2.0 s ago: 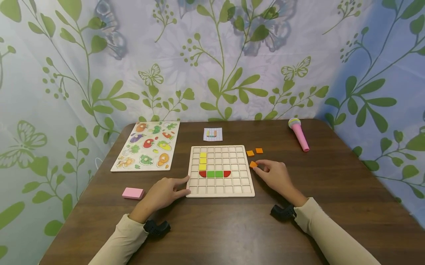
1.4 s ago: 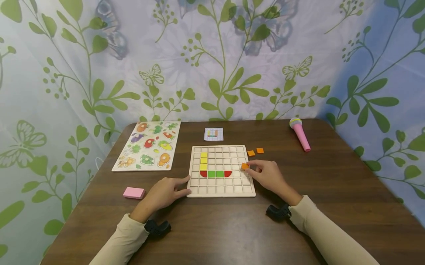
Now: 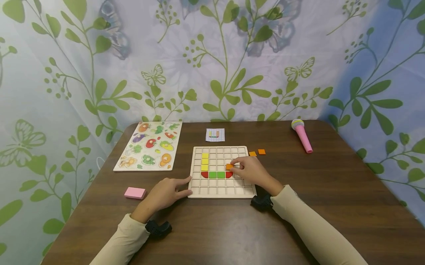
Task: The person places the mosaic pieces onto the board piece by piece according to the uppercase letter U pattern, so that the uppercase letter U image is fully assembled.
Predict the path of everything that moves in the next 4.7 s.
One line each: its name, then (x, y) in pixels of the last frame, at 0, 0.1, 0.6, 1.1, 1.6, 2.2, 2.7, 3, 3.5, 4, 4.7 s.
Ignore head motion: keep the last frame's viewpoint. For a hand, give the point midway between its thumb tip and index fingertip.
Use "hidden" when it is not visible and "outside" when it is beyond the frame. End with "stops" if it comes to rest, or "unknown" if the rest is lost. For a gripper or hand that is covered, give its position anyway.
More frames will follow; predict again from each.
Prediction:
right hand: (233, 168) (233, 168) (232, 168) (233, 167) (241, 161) (256, 153) (264, 152) stops

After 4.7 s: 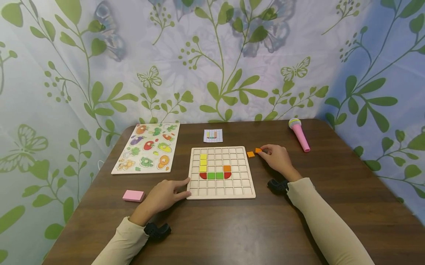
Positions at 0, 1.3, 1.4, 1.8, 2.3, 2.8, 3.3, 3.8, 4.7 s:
orange square mosaic tile: (258, 151) (234, 154) (230, 155) (226, 159) stops
right hand: (263, 151) (237, 155) (233, 156) (229, 160) (229, 162) (230, 160) (240, 153) (252, 151) (255, 154)

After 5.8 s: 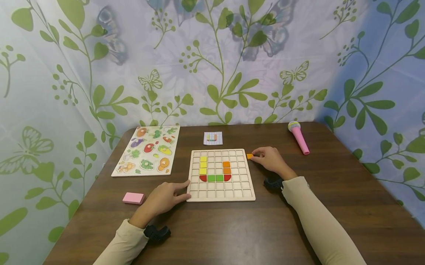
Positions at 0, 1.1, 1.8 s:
orange square mosaic tile: (250, 156) (238, 154) (227, 158)
right hand: (254, 156) (242, 154) (230, 159)

